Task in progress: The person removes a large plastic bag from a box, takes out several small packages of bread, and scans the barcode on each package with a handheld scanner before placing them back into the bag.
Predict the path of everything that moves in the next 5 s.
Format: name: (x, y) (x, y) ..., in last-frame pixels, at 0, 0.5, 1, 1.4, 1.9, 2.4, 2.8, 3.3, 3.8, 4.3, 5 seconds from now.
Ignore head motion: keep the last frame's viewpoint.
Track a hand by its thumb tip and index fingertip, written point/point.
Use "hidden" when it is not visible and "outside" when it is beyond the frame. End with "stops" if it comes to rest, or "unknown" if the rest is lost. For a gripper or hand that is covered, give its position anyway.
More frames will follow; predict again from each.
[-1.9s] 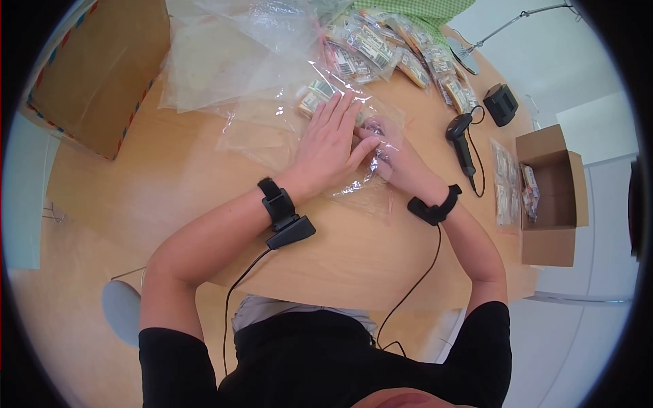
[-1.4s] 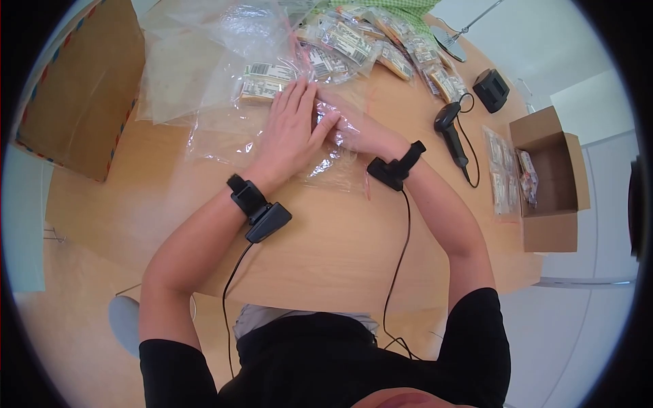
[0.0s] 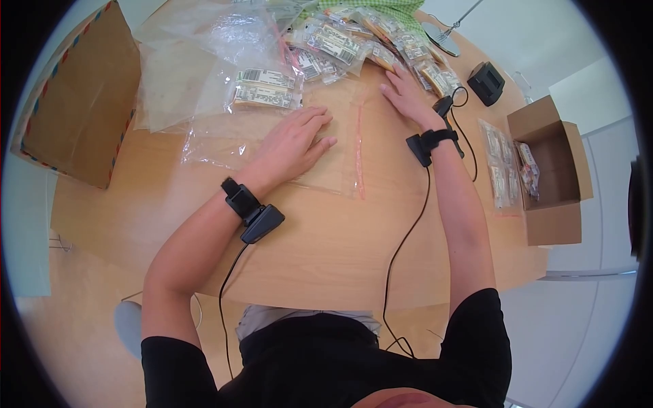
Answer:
black handheld barcode scanner: (444, 109) (444, 117) (444, 123) (444, 126) (415, 107) (413, 105) (423, 107) stops
large clear zip bag: (278, 130) (278, 130) (278, 130) (278, 130) (278, 130) (278, 130) (278, 130) (278, 130) (274, 131) (266, 130) (259, 129)
small bread packet: (382, 56) (392, 79) (352, 125) (352, 121) (351, 121) (352, 121) (354, 122) (353, 114) (389, 105) (357, 123) (243, 135)
left hand: (330, 140)/(328, 119) (329, 130)/(324, 100) (318, 135)/(331, 105) (315, 134)/(327, 98) (321, 133)/(326, 100) (322, 133)/(328, 98) (329, 139)/(330, 102) (327, 133)/(333, 92) (328, 143)/(317, 126) (319, 116)/(312, 116) (318, 116)/(309, 111)
right hand: (382, 86)/(386, 71) (419, 94)/(413, 85) (416, 115)/(411, 106) (439, 133)/(450, 108) (425, 125)/(417, 90) (414, 121)/(419, 87) (419, 117)/(429, 93) (381, 115)/(371, 110) (416, 105)/(405, 100) (383, 112)/(376, 111) (305, 130)/(298, 117)

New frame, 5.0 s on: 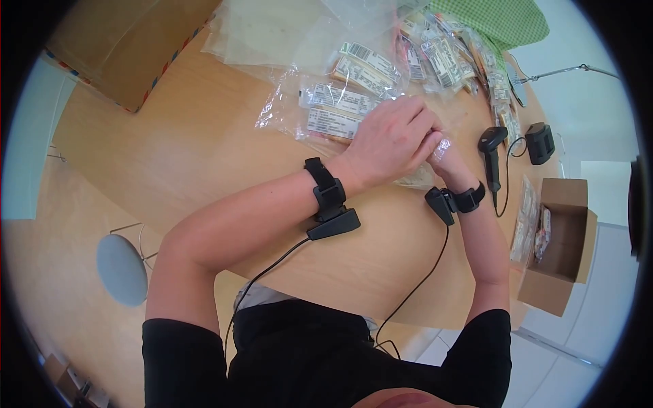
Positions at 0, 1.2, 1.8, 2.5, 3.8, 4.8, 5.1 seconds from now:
large clear zip bag: (352, 112) (352, 109) (369, 111) (369, 111) (369, 111) (362, 109) (358, 110)
small bread packet: (336, 112) (318, 101) stops
small bread packet: (444, 63) (466, 76) (451, 136) (432, 124) (444, 173) (490, 142) (480, 159)
left hand: (435, 138)/(429, 128) (411, 134)/(409, 116) (413, 137)/(454, 113) (406, 132)/(429, 102) (411, 177)/(445, 150) (416, 157)/(418, 136) (428, 137)/(422, 128)
right hand: (400, 135)/(396, 118) (481, 91)/(474, 95) (473, 138)/(461, 130) (487, 165)/(502, 145) (486, 154)/(500, 137) (510, 144)/(501, 141) (501, 149)/(493, 146)

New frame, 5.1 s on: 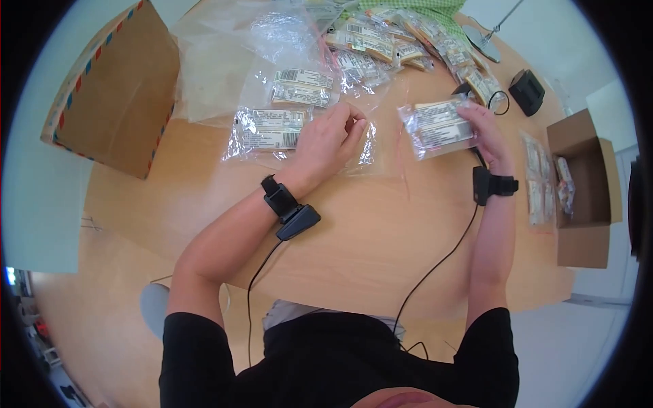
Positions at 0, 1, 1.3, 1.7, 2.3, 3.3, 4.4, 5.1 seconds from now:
black handheld barcode scanner: hidden (429, 94) (429, 94) (429, 94) (429, 94) (469, 117) (437, 104) (462, 110)
small bread packet: (440, 126) (340, 93) (349, 96) stops
small bread packet: (362, 40) (362, 40) (362, 40) (361, 39) (383, 53) (378, 109) (384, 112) (391, 118)
left hand: (364, 125)/(357, 120) (363, 127)/(358, 120) (361, 130)/(357, 123) (361, 140)/(355, 129) (361, 136)/(356, 127) (359, 126)/(358, 93) (360, 129)/(352, 89) (358, 133)/(342, 84)
right hand: (459, 108)/(452, 108) (366, 93)/(367, 96) (399, 81)/(399, 87) (375, 48)/(394, 57) (405, 63)/(404, 66) (460, 113)/(470, 95) (437, 127)/(438, 85) (458, 119)/(471, 98)

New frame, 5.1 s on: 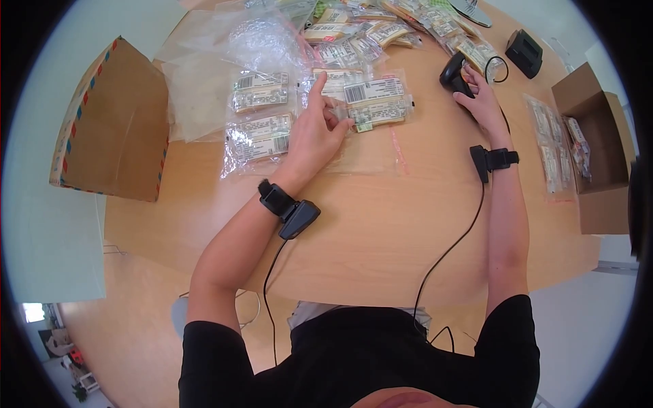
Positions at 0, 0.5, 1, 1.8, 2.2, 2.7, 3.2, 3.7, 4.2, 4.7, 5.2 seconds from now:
large clear zip bag: (308, 120) (308, 120) (306, 121) (306, 118) (302, 117) (304, 115) (310, 118) (453, 66) (556, 111) (548, 129) (552, 146)
small bread packet: (375, 102) (382, 109) (425, 101) (357, 139) (344, 153) (341, 161) (341, 161) hidden hidden hidden hidden
left hand: (348, 124)/(323, 77) (355, 128)/(329, 79) (358, 129)/(349, 124) (361, 124)/(355, 122) (364, 132)/(352, 131) (364, 134)/(355, 130) (368, 140)/(360, 134) (371, 138)/(369, 133) (366, 136)/(368, 121) (362, 130)/(360, 110) (260, 69)/(262, 31)
right hand: (455, 92)/(465, 67) (409, 103)/(402, 91) (448, 84)/(440, 86) (387, 134)/(381, 127) (370, 135)/(366, 125) (381, 105)/(385, 103) (365, 105)/(367, 101) (509, 70)/(512, 62) (579, 134)/(580, 131) (568, 140)/(572, 142) (460, 100)/(465, 86)

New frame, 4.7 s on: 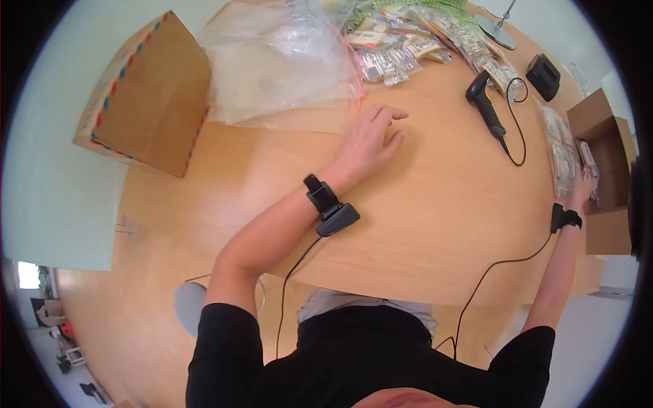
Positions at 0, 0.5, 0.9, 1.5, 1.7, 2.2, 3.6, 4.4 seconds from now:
black handheld barcode scanner: (483, 100) (487, 101) (492, 102) (490, 103) (490, 104) (500, 107) (512, 119) (500, 105)
large clear zip bag: (560, 151) (561, 164) stops
large clear zip bag: (284, 66) (284, 66) (291, 63) (390, 127) (373, 138) (358, 132) (385, 163) (329, 143)
left hand: (400, 134)/(400, 116) (306, 64)/(314, 28) (306, 33)/(303, 35) (427, 190)/(430, 172) (424, 178)/(433, 143) (406, 168)/(406, 133) (345, 84)/(333, 90) (410, 156)/(411, 127)
right hand: (578, 162)/(581, 165) (484, 116)/(489, 104) (487, 119)/(491, 107) (485, 117)/(490, 105) (486, 116)/(491, 104) (502, 116)/(513, 109) (452, 134)/(448, 132) (500, 124)/(507, 102)

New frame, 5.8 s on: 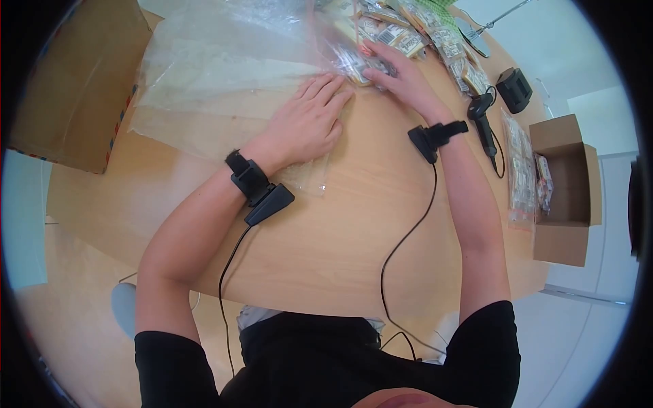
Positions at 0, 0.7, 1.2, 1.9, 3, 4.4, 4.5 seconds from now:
black handheld barcode scanner: (482, 120) (482, 120) (482, 120) (482, 120) (487, 101) (478, 117) (492, 105)
small bread packet: (357, 39) (434, 83) (450, 94) (459, 107) (407, 108) (412, 117) (420, 117)
small bread packet: (348, 62) (399, 78) stops
small bread packet: (379, 68) (431, 116) (463, 117) stops
left hand: (334, 118)/(348, 88) (336, 119)/(349, 89) (378, 107)/(381, 75) (398, 112)/(385, 88) (376, 107)/(374, 95) (373, 114)/(375, 92) (380, 114)/(382, 92)
right hand: (366, 73)/(367, 42) (434, 118)/(437, 94) (439, 119)/(448, 95) (470, 105)/(455, 97) (487, 119)/(494, 95) (476, 111)/(484, 100) (469, 109)/(461, 99)

